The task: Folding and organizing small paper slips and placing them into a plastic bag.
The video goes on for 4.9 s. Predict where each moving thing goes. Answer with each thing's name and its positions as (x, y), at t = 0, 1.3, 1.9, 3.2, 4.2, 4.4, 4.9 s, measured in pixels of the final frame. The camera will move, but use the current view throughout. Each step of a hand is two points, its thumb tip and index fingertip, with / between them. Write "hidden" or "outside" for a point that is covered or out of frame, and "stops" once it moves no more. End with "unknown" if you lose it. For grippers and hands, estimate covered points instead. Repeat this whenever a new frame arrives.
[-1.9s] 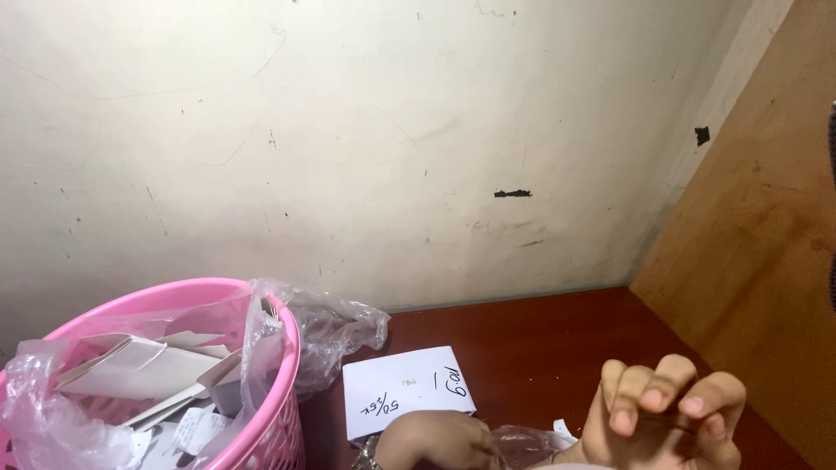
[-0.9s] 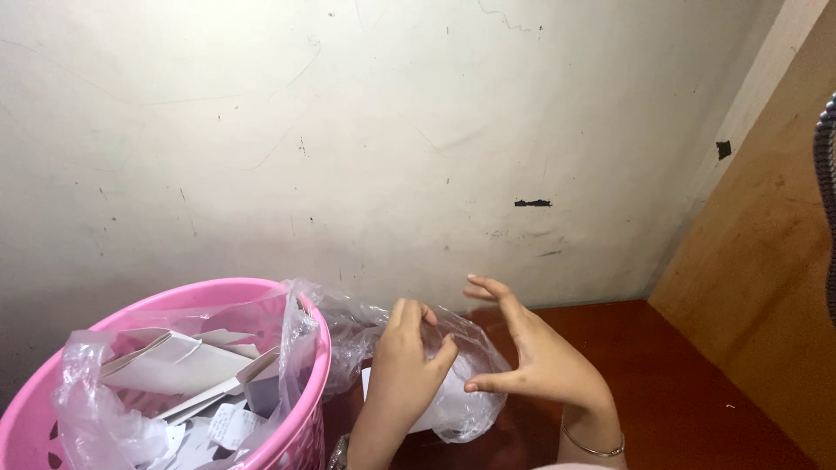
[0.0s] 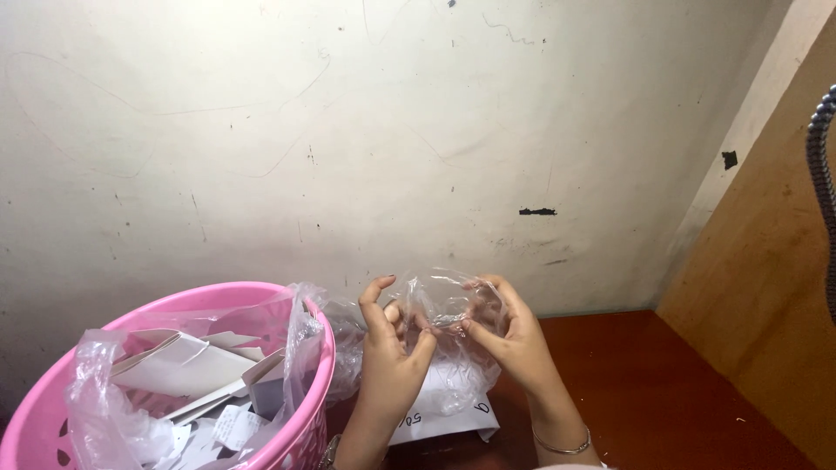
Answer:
small clear plastic bag: (451, 339) (453, 376) (458, 382) (443, 323) (444, 306) (449, 310) (454, 326)
left hand: (423, 335)/(389, 274) (444, 343)/(408, 291) (447, 346)/(414, 296) (438, 335)/(389, 274) (447, 343)/(416, 278) (448, 348)/(412, 282) (449, 359)/(423, 293)
right hand: (462, 327)/(464, 286) (458, 347)/(463, 299) (469, 353)/(466, 308) (459, 331)/(473, 268) (455, 345)/(463, 282) (458, 350)/(460, 281) (473, 360)/(460, 304)

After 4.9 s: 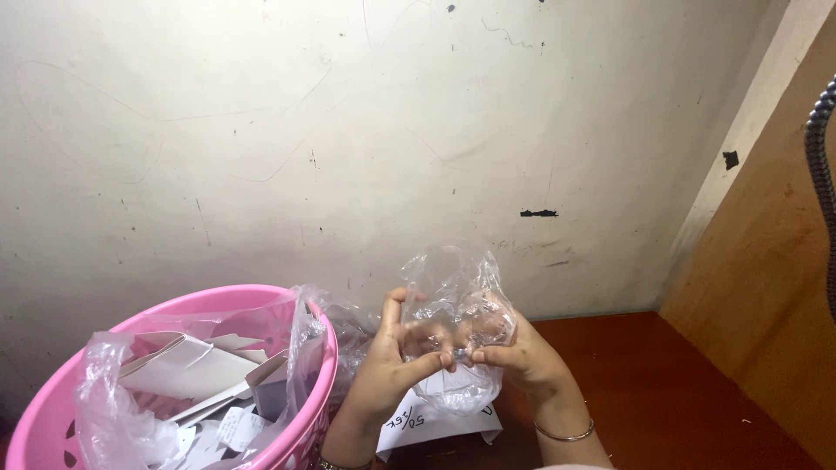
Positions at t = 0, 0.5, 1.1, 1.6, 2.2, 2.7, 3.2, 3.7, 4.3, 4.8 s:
small clear plastic bag: (456, 326) (463, 343) (463, 338) (470, 325) (475, 321) (477, 312) (484, 317) (500, 332) (489, 326) (482, 346)
left hand: (451, 360)/(425, 294) (457, 373)/(438, 296) (450, 379)/(440, 300) (458, 352)/(457, 319) (449, 331)/(446, 338) (444, 339)/(441, 308) (449, 342)/(432, 303) (439, 342)/(428, 316) (446, 324)/(454, 318) (443, 329)/(461, 346)
right hand: (476, 360)/(462, 305) (492, 374)/(457, 311) (494, 376)/(466, 309) (467, 351)/(470, 325) (462, 342)/(468, 322) (457, 344)/(464, 315) (467, 346)/(470, 320) (510, 348)/(502, 309) (482, 332)/(477, 316) (499, 332)/(513, 254)

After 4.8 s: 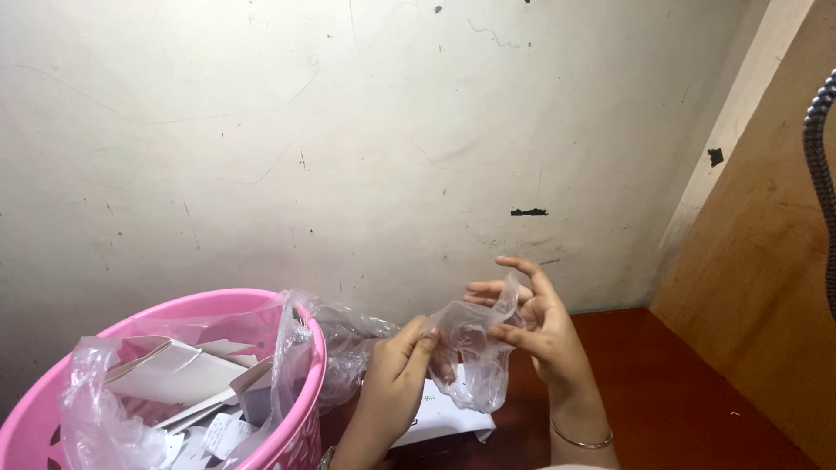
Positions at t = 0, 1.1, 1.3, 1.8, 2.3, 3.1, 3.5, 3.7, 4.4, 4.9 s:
small clear plastic bag: (473, 349) (473, 369) (467, 371) (466, 391) (472, 397) (465, 411) (465, 408) (467, 399) (462, 373) (458, 394)
left hand: (434, 333)/(451, 350) (438, 341)/(441, 341) (445, 343)/(447, 340) (447, 348)/(458, 358) (442, 355)/(448, 364) (429, 368)/(454, 373) (422, 360)/(436, 371) (424, 356)/(434, 362) (453, 364)/(424, 304) (433, 352)/(430, 350)
right hand: (489, 334)/(502, 256) (466, 339)/(469, 299) (454, 347)/(459, 299) (464, 350)/(466, 299) (475, 359)/(467, 317) (477, 372)/(469, 340) (476, 364)/(473, 334) (468, 363)/(468, 323) (478, 353)/(479, 289) (479, 346)/(479, 292)

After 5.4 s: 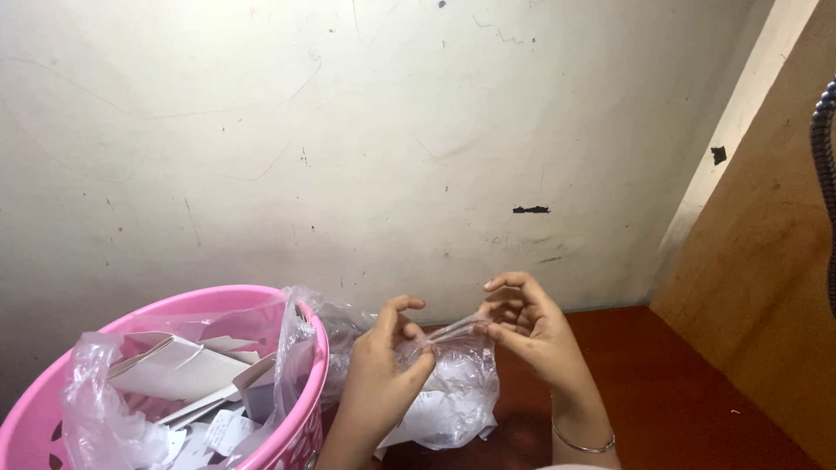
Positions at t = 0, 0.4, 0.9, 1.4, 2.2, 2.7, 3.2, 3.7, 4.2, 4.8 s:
small clear plastic bag: (453, 386) (446, 386) (436, 378) (447, 402) (436, 352) (438, 346) (435, 348) (430, 352) (433, 364) (439, 381)
left hand: (422, 360)/(424, 305) (443, 360)/(421, 296) (435, 358)/(434, 302) (449, 376)/(443, 314) (452, 355)/(407, 280) (443, 356)/(414, 286) (423, 359)/(419, 289) (422, 356)/(419, 291) (445, 358)/(424, 299) (451, 374)/(431, 313)
right hand: (482, 328)/(487, 285) (468, 346)/(469, 285) (460, 353)/(458, 290) (477, 368)/(475, 323) (471, 345)/(479, 279) (461, 348)/(463, 281) (460, 341)/(466, 278) (461, 346)/(462, 286) (466, 350)/(471, 301) (483, 366)/(489, 325)

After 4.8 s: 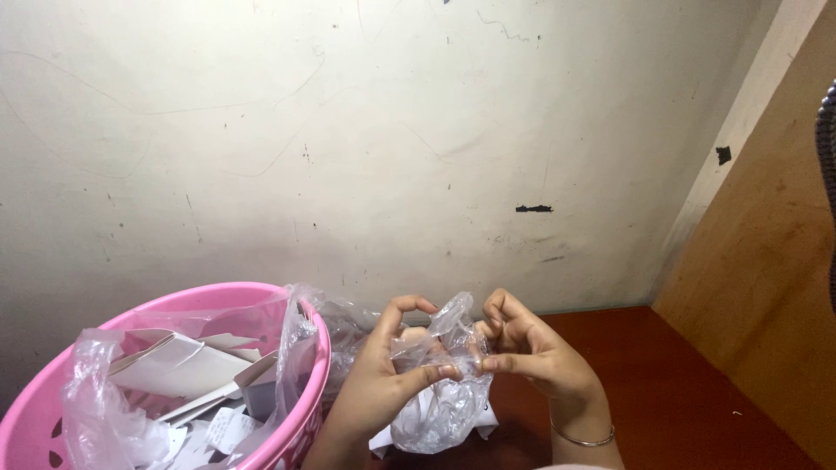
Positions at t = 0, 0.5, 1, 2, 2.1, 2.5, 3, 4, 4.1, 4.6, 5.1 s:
small clear plastic bag: (441, 379) (451, 384) (452, 393) (448, 357) (452, 353) (457, 382) (444, 350) (458, 332) (461, 332) (483, 372) (451, 388)
left hand: (453, 372)/(434, 310) (457, 387)/(443, 314) (456, 399)/(443, 333) (444, 338)/(447, 319) (441, 334)/(453, 329) (459, 350)/(455, 339) (480, 371)/(445, 302) (445, 346)/(449, 346) (450, 348)/(458, 341) (467, 366)/(478, 360) (436, 338)/(445, 345)
right hand: (486, 364)/(492, 322) (502, 373)/(484, 337) (506, 374)/(464, 340) (498, 340)/(495, 304) (501, 336)/(498, 295) (476, 328)/(490, 272) (480, 332)/(488, 281) (462, 334)/(473, 301) (460, 331)/(479, 302) (505, 299)/(532, 266) (494, 318)/(505, 299)

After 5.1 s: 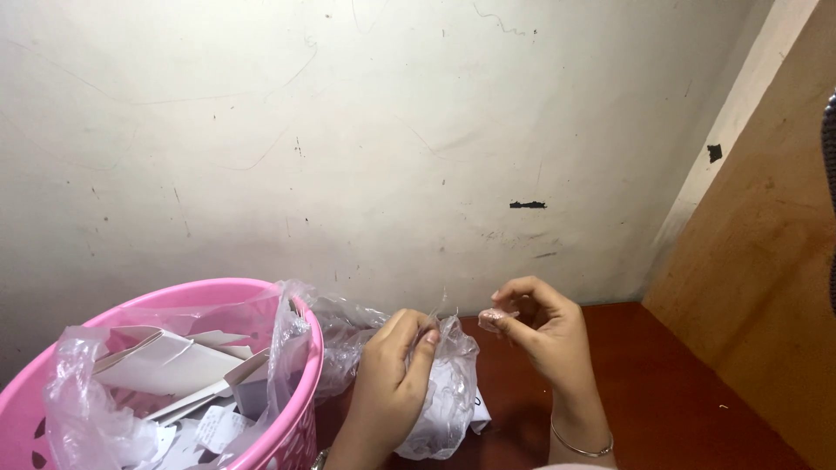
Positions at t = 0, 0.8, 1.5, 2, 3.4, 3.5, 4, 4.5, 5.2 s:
small clear plastic bag: (444, 389) (440, 387) (444, 389) (448, 373) (455, 387) (453, 382) (421, 357) (432, 342) (412, 338)
left hand: (429, 340)/(438, 346) (424, 340)/(432, 344) (425, 342)/(441, 339) (397, 327)/(456, 343) (435, 368)/(451, 335) (439, 375)/(455, 324) (429, 342)/(414, 317) (441, 345)/(440, 318) (426, 361)/(425, 331)
right hand: (487, 319)/(497, 300) (486, 325)/(498, 285) (444, 350)/(447, 311) (464, 334)/(464, 329) (466, 333)/(464, 333) (476, 335)/(460, 326) (457, 345)/(452, 335) (441, 350)/(439, 318) (417, 374)/(425, 346)

